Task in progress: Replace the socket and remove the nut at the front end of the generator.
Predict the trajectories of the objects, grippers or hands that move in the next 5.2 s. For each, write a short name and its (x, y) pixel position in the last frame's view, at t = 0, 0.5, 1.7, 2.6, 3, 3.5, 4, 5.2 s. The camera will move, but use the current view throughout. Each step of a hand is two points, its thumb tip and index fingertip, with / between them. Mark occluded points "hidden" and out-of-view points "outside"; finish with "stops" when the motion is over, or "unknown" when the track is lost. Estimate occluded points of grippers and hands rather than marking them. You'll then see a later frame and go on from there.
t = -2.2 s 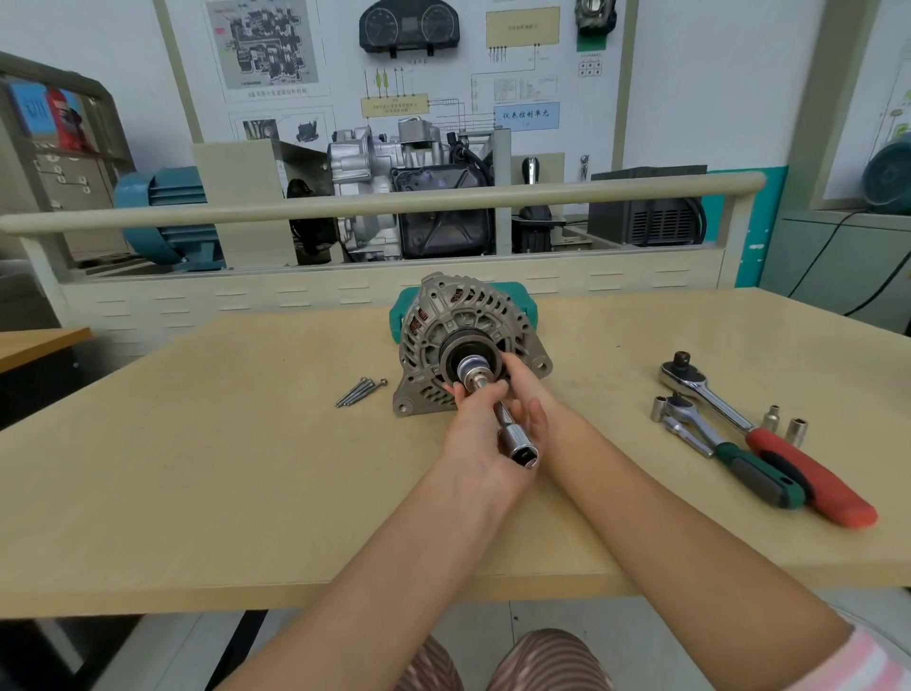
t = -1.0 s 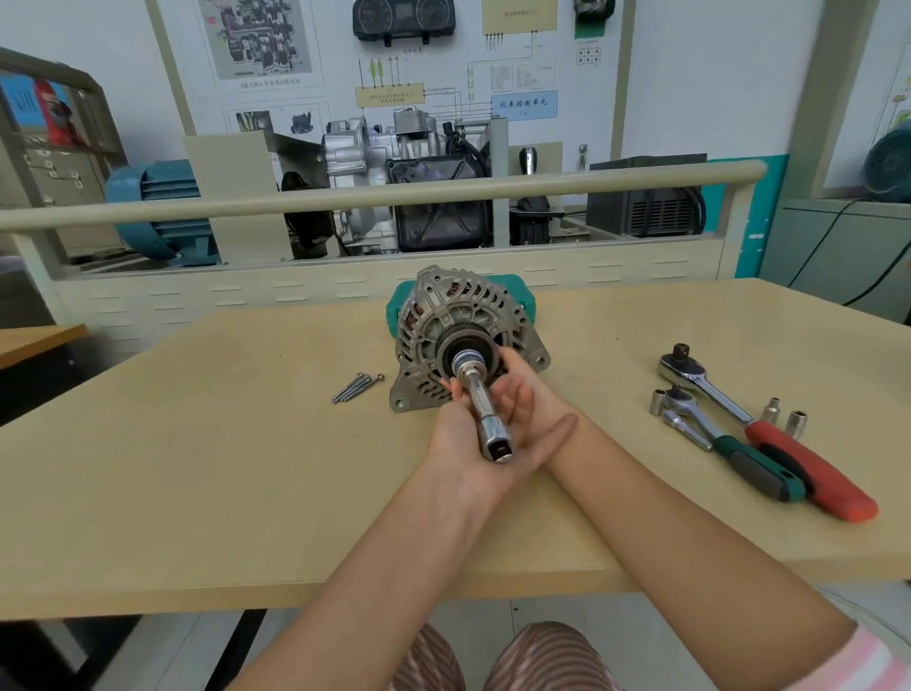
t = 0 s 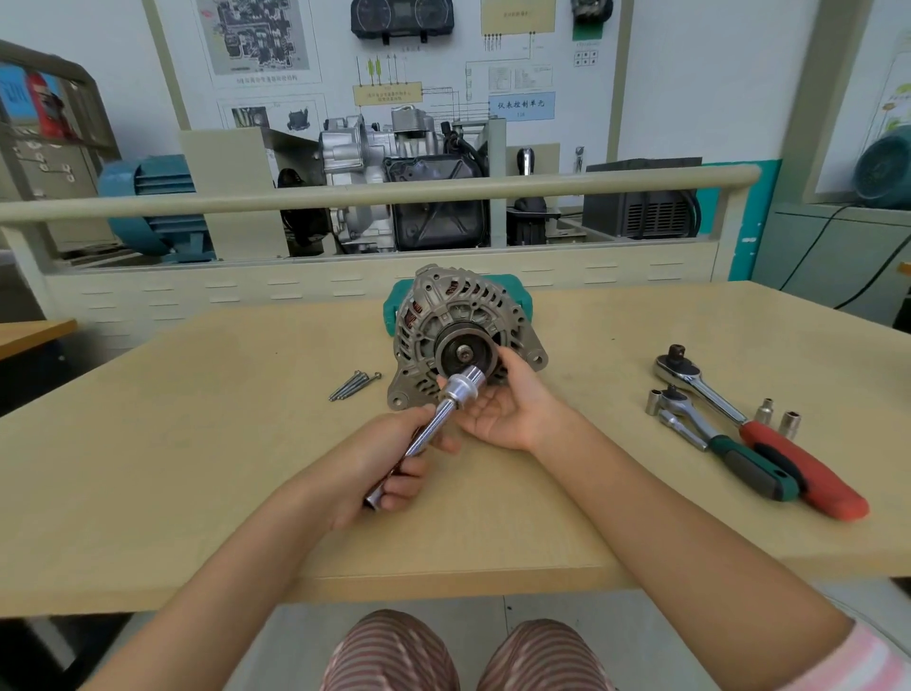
chrome extension bar: (414, 447) (387, 411) (375, 378) (295, 379) (322, 398) (447, 424) (481, 417) (579, 436)
large chrome socket: (464, 385) (452, 399) (427, 373) (310, 338) (357, 361) (469, 414) (498, 409) (637, 335)
steel hex nut: hidden hidden (456, 425) (340, 401) stops
left hand: (434, 401)/(455, 448) (416, 405)/(404, 407) (378, 388)/(377, 373) (306, 374)/(316, 393) (348, 388)/(341, 410) (460, 429)/(449, 428) (487, 422)/(471, 422) (590, 409)/(580, 410)
right hand: (479, 343)/(448, 377) (453, 399)/(427, 403) (438, 402)/(423, 408) (356, 408)/(347, 393) (388, 361)/(369, 389) (461, 390)/(473, 411) (490, 385)/(501, 409) (610, 333)/(630, 334)

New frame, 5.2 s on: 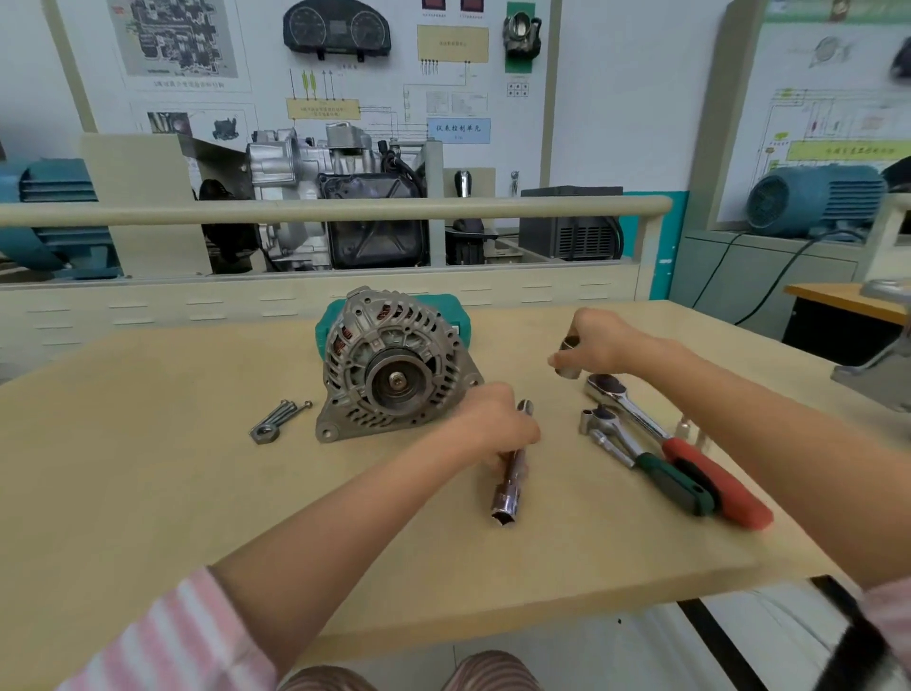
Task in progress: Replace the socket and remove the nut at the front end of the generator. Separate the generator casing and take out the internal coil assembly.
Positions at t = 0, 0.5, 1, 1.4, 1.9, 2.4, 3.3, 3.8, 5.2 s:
chrome extension bar: (515, 463) (603, 472) (627, 467) (613, 454) stops
large chrome socket: (568, 359) (577, 380) (579, 391) stops
black grooved pulley: (397, 380) (397, 380) (397, 380) (397, 380) (397, 374) (338, 370) (341, 371) (333, 376) (323, 360)
slotted alternator end cover: hidden hidden hidden hidden hidden (451, 352) (448, 372) (443, 372) (440, 366)
left hand: (526, 432)/(517, 434) (585, 436)/(579, 458) (607, 445)/(602, 453) (534, 394)/(511, 339) (431, 357)/(330, 312) (340, 347)/(347, 315) (342, 329)/(351, 332) (418, 416)/(329, 332) (380, 421)/(358, 327)
right hand: (544, 355)/(563, 355) (576, 384)/(558, 367) (575, 373)/(557, 363) (535, 352)/(533, 334) (417, 293)/(422, 314) (470, 306)/(478, 362) (434, 326)/(421, 341) (408, 370)/(418, 337) (454, 429)/(428, 354)

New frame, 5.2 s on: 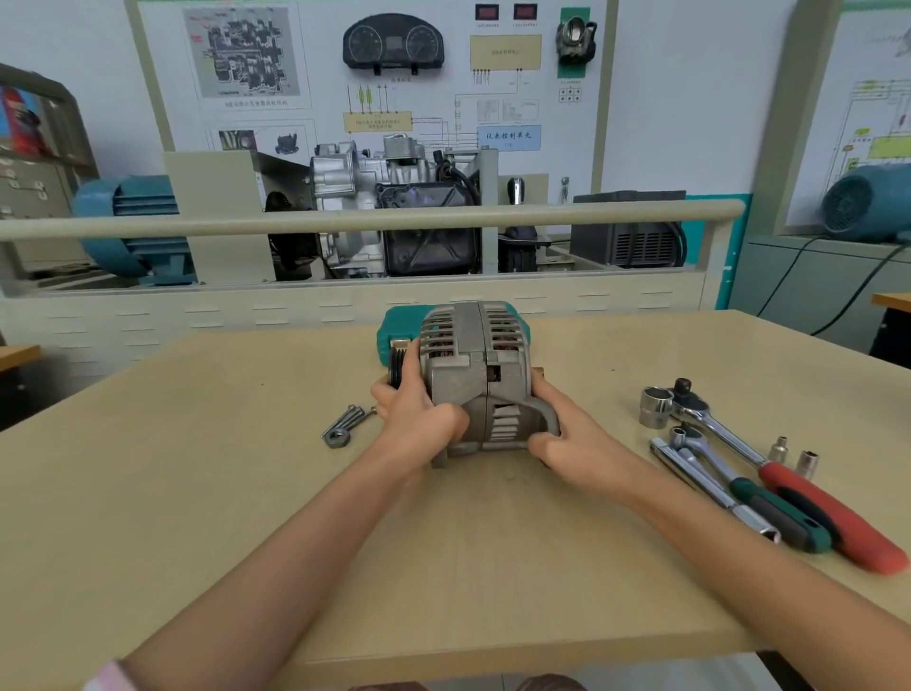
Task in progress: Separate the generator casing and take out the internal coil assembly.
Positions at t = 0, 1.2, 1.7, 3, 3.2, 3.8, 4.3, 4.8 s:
left hand: (453, 431)/(428, 336) (460, 424)/(421, 337) (397, 340)/(371, 333) (390, 342)/(409, 382) (402, 360)/(409, 341) (398, 351)/(408, 369) (396, 341)/(403, 383) (390, 339)/(402, 386)
right hand: (526, 443)/(499, 365) (539, 429)/(522, 359) (515, 403)/(512, 355) (515, 344)/(491, 343) (515, 345)/(493, 342) (517, 346)/(491, 348) stops

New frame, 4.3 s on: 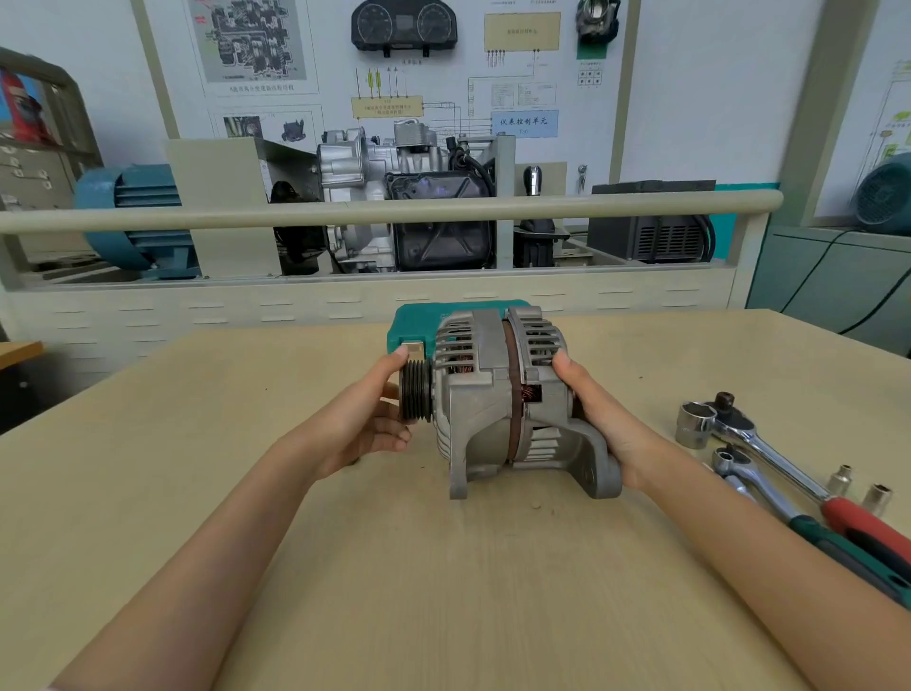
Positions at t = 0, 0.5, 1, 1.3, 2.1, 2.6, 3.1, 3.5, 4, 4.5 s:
left hand: (409, 350)/(417, 395) (402, 347)/(416, 398) (397, 346)/(421, 393) (411, 364)/(427, 362) (395, 348)/(419, 389) (413, 354)/(422, 397) (422, 383)/(421, 370) (391, 348)/(418, 418) (408, 360)/(415, 402) (418, 374)/(421, 381)
right hand: (548, 355)/(512, 360) (550, 356)/(512, 360) (550, 355)/(512, 358) (551, 355)/(511, 361) (555, 356)/(512, 366) (554, 355)/(513, 369) (575, 339)/(525, 358) (564, 352)/(521, 377) stops

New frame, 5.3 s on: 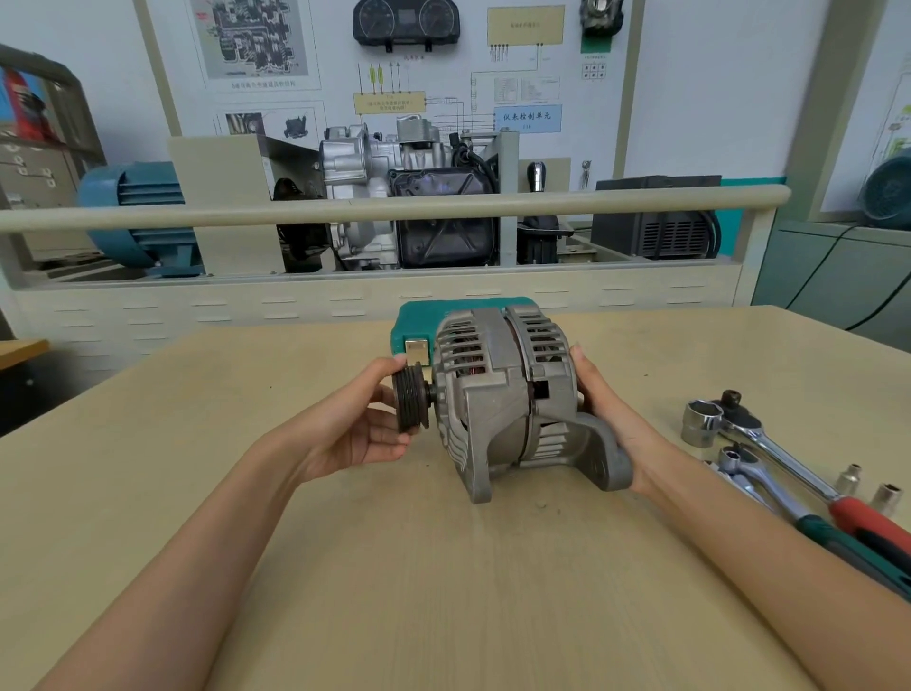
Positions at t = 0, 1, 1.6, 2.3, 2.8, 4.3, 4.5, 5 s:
grey alternator body: (485, 390) (485, 391) (484, 392) (485, 392) (485, 393) (405, 419) (405, 423) (420, 424)
black grooved pulley: (410, 398) (406, 399) (364, 406) (323, 472) (347, 439) (321, 444) stops
slotted alternator end cover: (555, 388) (555, 388) (553, 389) (554, 389) (552, 391) (424, 370) (422, 371) (445, 376)
left hand: (412, 358)/(416, 400) (414, 397)/(409, 370) (371, 368)/(372, 406) (359, 464)/(341, 444) (373, 433)/(334, 377) (368, 316)/(402, 368) (367, 321)/(401, 369) (387, 316)/(404, 346)
right hand: (563, 352)/(520, 373) (562, 352)/(520, 376) (562, 351)/(518, 374) (569, 350)/(519, 370) (568, 349)/(519, 375) (458, 302)/(445, 321) (478, 341)/(469, 364) (483, 353)/(454, 367)

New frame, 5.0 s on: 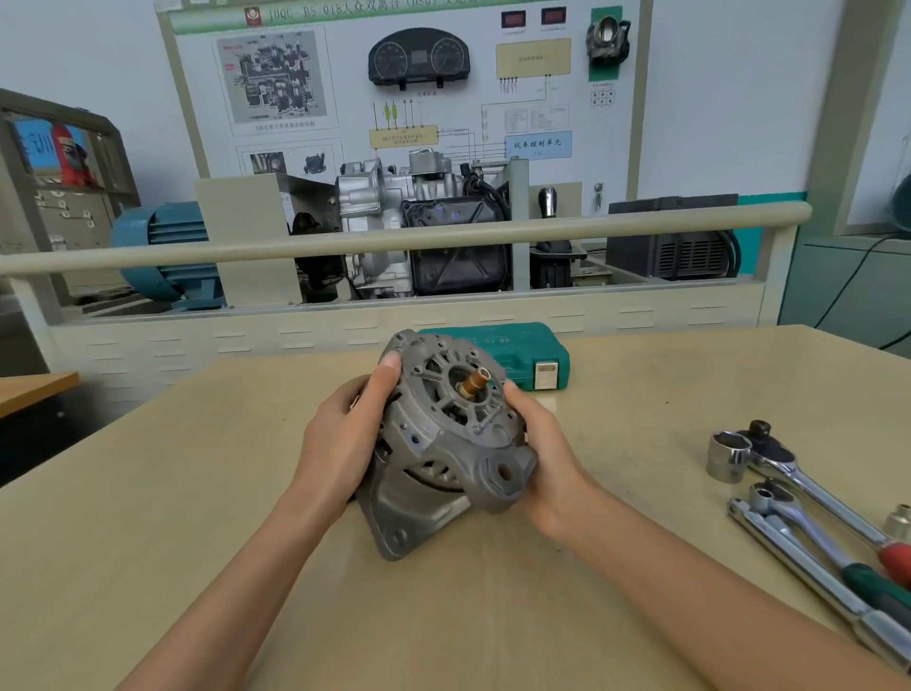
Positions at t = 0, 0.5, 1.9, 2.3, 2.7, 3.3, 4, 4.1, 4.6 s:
grey alternator body: (427, 463) (504, 473) (466, 476) (469, 480) (468, 512) (468, 512) (463, 463) stops
slotted alternator end cover: (454, 410) (526, 410) (464, 434) (469, 436) (442, 380) (521, 246) (577, 394) stops
left hand: (392, 352)/(412, 379) (464, 364)/(491, 397) (365, 417)/(400, 408) (370, 399)/(400, 397) (339, 369)/(377, 358) (358, 318)/(400, 308) (401, 371)/(447, 379) stops
right hand: (493, 386)/(464, 400) (569, 382)/(559, 396) (524, 381)/(503, 366) (502, 407)/(489, 377) (464, 344)/(468, 323) (544, 227)/(564, 195) (557, 417)/(531, 387) (542, 436)/(526, 395) (543, 435)/(556, 407)

